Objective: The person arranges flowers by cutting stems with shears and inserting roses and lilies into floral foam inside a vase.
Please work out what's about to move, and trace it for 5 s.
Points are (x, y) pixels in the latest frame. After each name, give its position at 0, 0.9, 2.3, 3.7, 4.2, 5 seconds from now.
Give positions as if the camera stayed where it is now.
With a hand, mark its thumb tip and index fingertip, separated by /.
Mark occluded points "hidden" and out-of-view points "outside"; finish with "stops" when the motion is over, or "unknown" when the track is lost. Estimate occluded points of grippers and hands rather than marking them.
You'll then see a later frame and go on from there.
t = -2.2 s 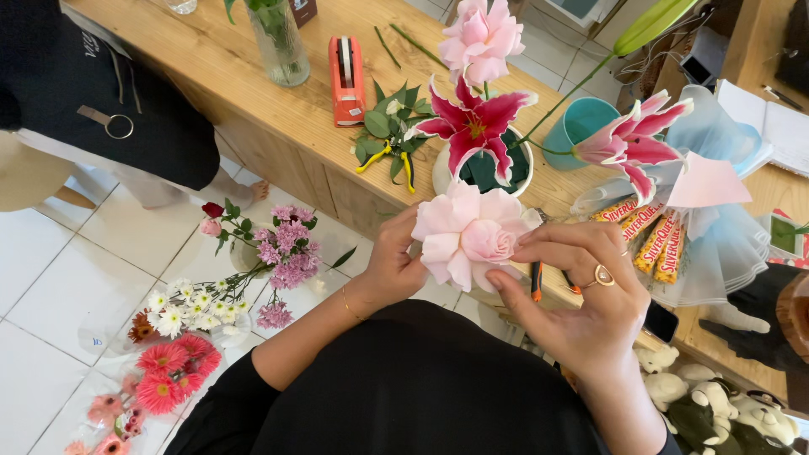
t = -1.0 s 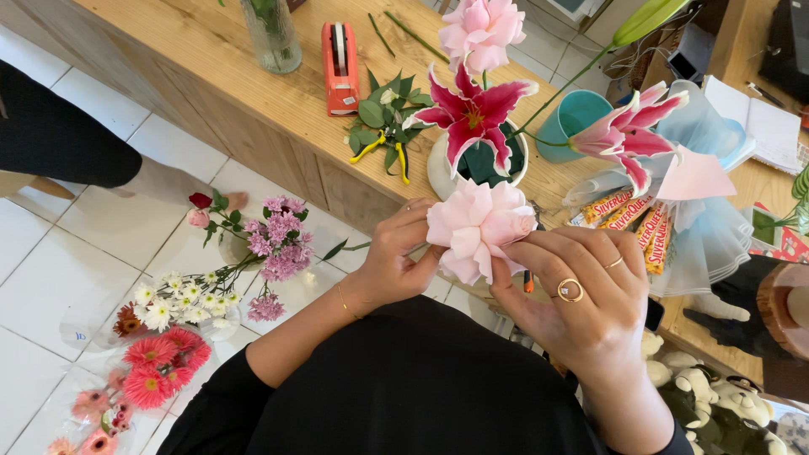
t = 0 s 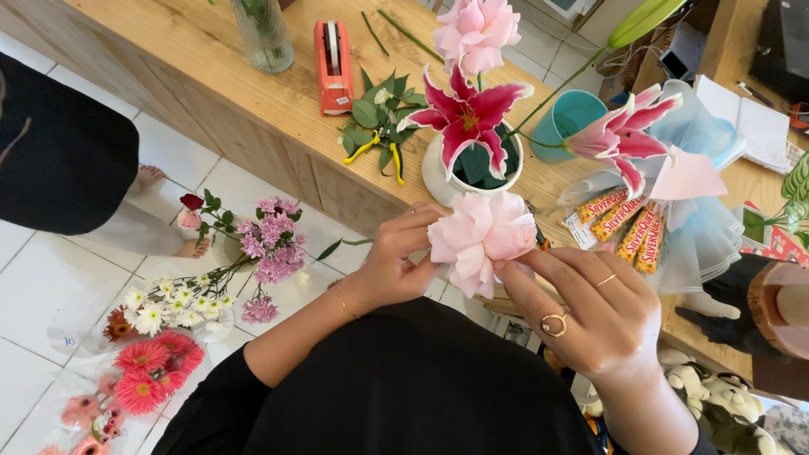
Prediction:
pale pink rose: (483, 240) (479, 238) (391, 204) (232, 219) (128, 254) (200, 81)
yellow-handled shears: (380, 144) (380, 144) (380, 144) (380, 144) (380, 144) (393, 173)
left hand: (444, 240)/(452, 254) (439, 241)/(451, 251) (388, 225)/(399, 218) (325, 254)/(327, 242) (248, 265)/(254, 265) (284, 151)/(284, 147)
right hand: (509, 260)/(509, 271) (520, 283)/(505, 280) (444, 254)/(440, 232) (422, 240)/(417, 222) (343, 146)/(397, 122) (374, 190)/(372, 181)

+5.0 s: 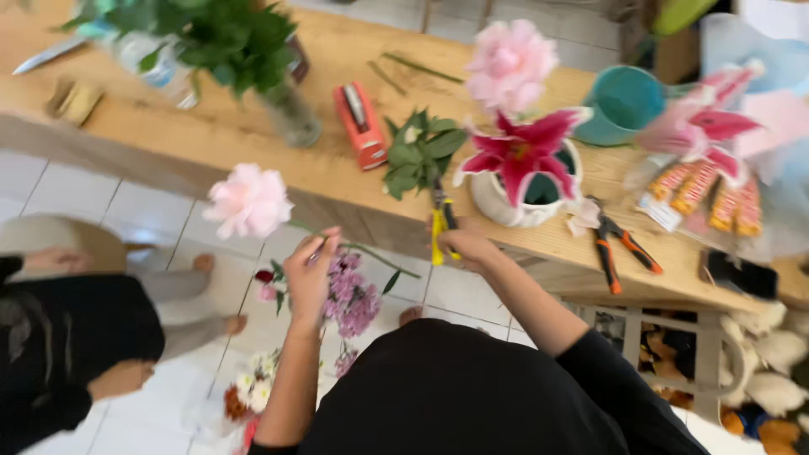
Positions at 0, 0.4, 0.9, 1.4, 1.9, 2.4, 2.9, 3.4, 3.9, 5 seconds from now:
pale pink rose: (250, 201) (254, 196) (209, 211) (140, 221) (170, 220) (171, 225) (150, 238) (156, 243) (180, 199) (214, 209)
yellow-handled shears: (441, 217) (426, 280) (381, 279) (386, 260) (387, 255) (390, 253) (390, 213) (416, 207) (391, 234) (398, 232)
left hand: (339, 237)/(337, 234) (326, 240)/(316, 229) (310, 238)/(305, 228) (270, 233)/(263, 220) (287, 232)/(280, 222) (288, 233)/(282, 221) (279, 219)/(274, 207) (275, 223)/(270, 211) (293, 224)/(290, 213) (316, 222)/(315, 213)
right hand: (428, 240)/(421, 229) (421, 294)/(416, 290) (392, 302)/(371, 286) (397, 282)/(375, 267) (397, 279)/(376, 264) (399, 275)/(381, 263) (398, 232)/(388, 225) (420, 228)/(414, 222) (403, 250)/(396, 221) (407, 247)/(395, 220)

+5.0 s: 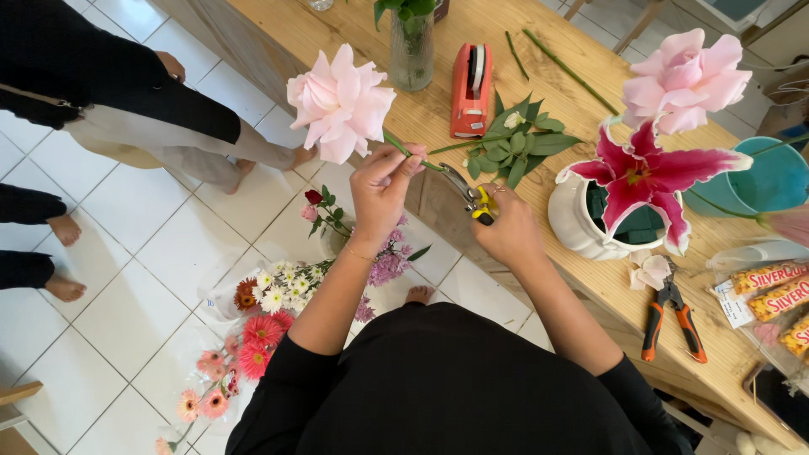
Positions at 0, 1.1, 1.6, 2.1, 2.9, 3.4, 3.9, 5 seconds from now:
pale pink rose: (340, 104) (366, 81) (371, 102) (391, 107) (346, 99) (329, 103) (327, 103) (407, 222)
yellow-handled shears: (477, 202) (486, 209) (483, 201) (486, 201) (498, 207) (480, 222) (486, 212) (512, 171)
left hand: (419, 156)/(423, 147) (425, 155)/(430, 145) (429, 153)/(437, 148) (443, 156)/(449, 149) (423, 146)/(428, 136) (408, 144)/(417, 138) (407, 145)/(414, 137) (417, 252)/(414, 254)
right hand: (478, 220)/(478, 190) (482, 225)/(484, 199) (485, 220)/(489, 192) (485, 218)/(487, 190) (493, 229)/(485, 216) (474, 240)/(465, 227) (478, 231)/(474, 225) (472, 206)/(468, 185)

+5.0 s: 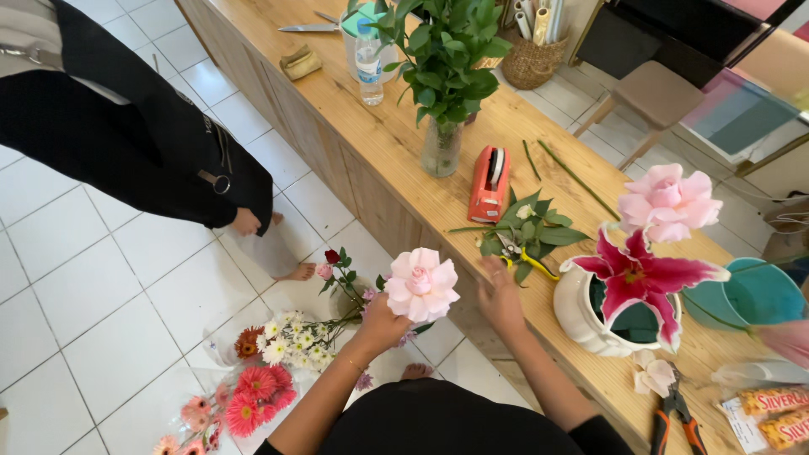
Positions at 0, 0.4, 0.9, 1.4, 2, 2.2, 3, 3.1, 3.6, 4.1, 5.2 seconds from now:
pale pink rose: (421, 284) (541, 361) (651, 434) (721, 390) (698, 366) (676, 358) (672, 389) (679, 393) (627, 416) (362, 275) (366, 195)
yellow-handled shears: (520, 257) (520, 257) (520, 257) (520, 257) (520, 257) (520, 257) (520, 257) (520, 257) (520, 257) (513, 254) (484, 265)
left hand: (427, 314)/(423, 316) (508, 362)/(509, 368) (638, 418)/(666, 398) (589, 436)/(606, 435) (584, 433)/(600, 436) (586, 430)/(601, 435) (674, 348)/(706, 356) (681, 352)/(704, 359) (622, 378)/(631, 381) (423, 291)/(422, 284) (427, 218)/(423, 212)
right hand: (481, 280)/(480, 260) (515, 354)/(520, 338) (626, 384)/(640, 380) (656, 336)/(663, 335) (636, 323)/(644, 325) (665, 318)/(675, 319) (662, 393)/(689, 388) (612, 366)/(636, 355) (559, 359)/(579, 331) (490, 287)/(519, 261) (482, 287)/(494, 257)

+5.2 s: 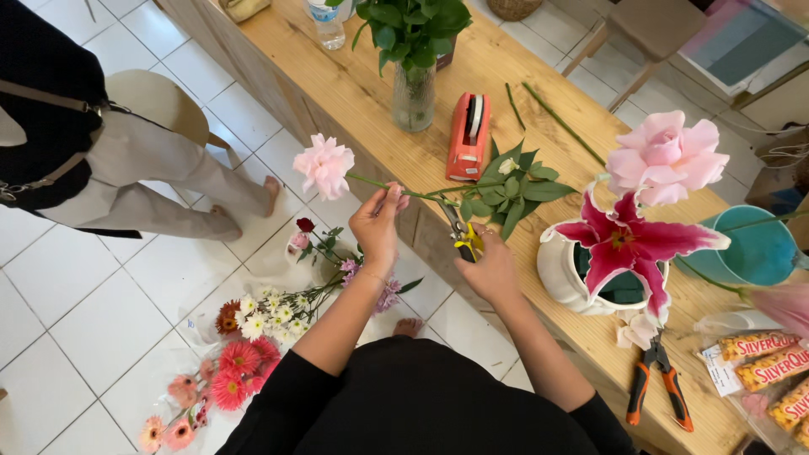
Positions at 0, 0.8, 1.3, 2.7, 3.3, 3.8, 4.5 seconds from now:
pale pink rose: (325, 167) (396, 149) (437, 256) (543, 328) (542, 329) (595, 387) (667, 345)
yellow-handled shears: (463, 234) (501, 217) stops
left hand: (396, 189)/(392, 182) (445, 184)/(441, 179) (436, 277)/(429, 277) (318, 269)/(302, 260) (334, 275)/(317, 258) (367, 280)/(354, 253) (614, 328)/(634, 316)
right hand: (460, 260)/(473, 226) (490, 228)/(517, 209) (486, 217)/(488, 194) (496, 346)/(492, 341) (495, 341)/(489, 339) (531, 360)/(535, 354) (623, 310)/(628, 309)

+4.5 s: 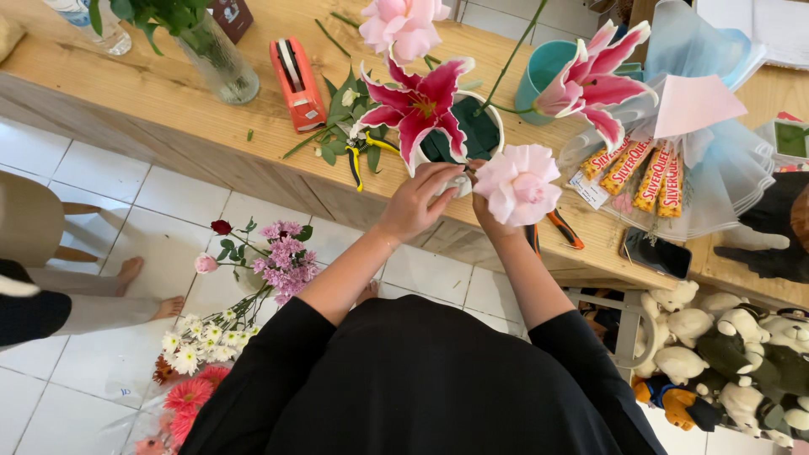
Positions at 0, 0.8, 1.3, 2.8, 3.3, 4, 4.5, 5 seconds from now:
pale pink rose: (518, 185) (520, 145) (505, 157) (495, 180) (485, 178) (476, 174) (479, 167) (482, 161)
left hand: (459, 189)/(465, 169) (487, 161)/(488, 156) (472, 167)/(477, 163) (462, 170)/(461, 177) (452, 170)/(450, 180) (464, 161)/(458, 166) (454, 160)/(459, 161) (464, 152)/(461, 152)
right hand: (475, 174)/(479, 171) (472, 159)/(478, 162) (474, 163)/(477, 166) (479, 161)/(473, 167) (491, 165)/(481, 171) (502, 161)/(490, 165) (504, 169)/(494, 172) (485, 174)/(487, 171)

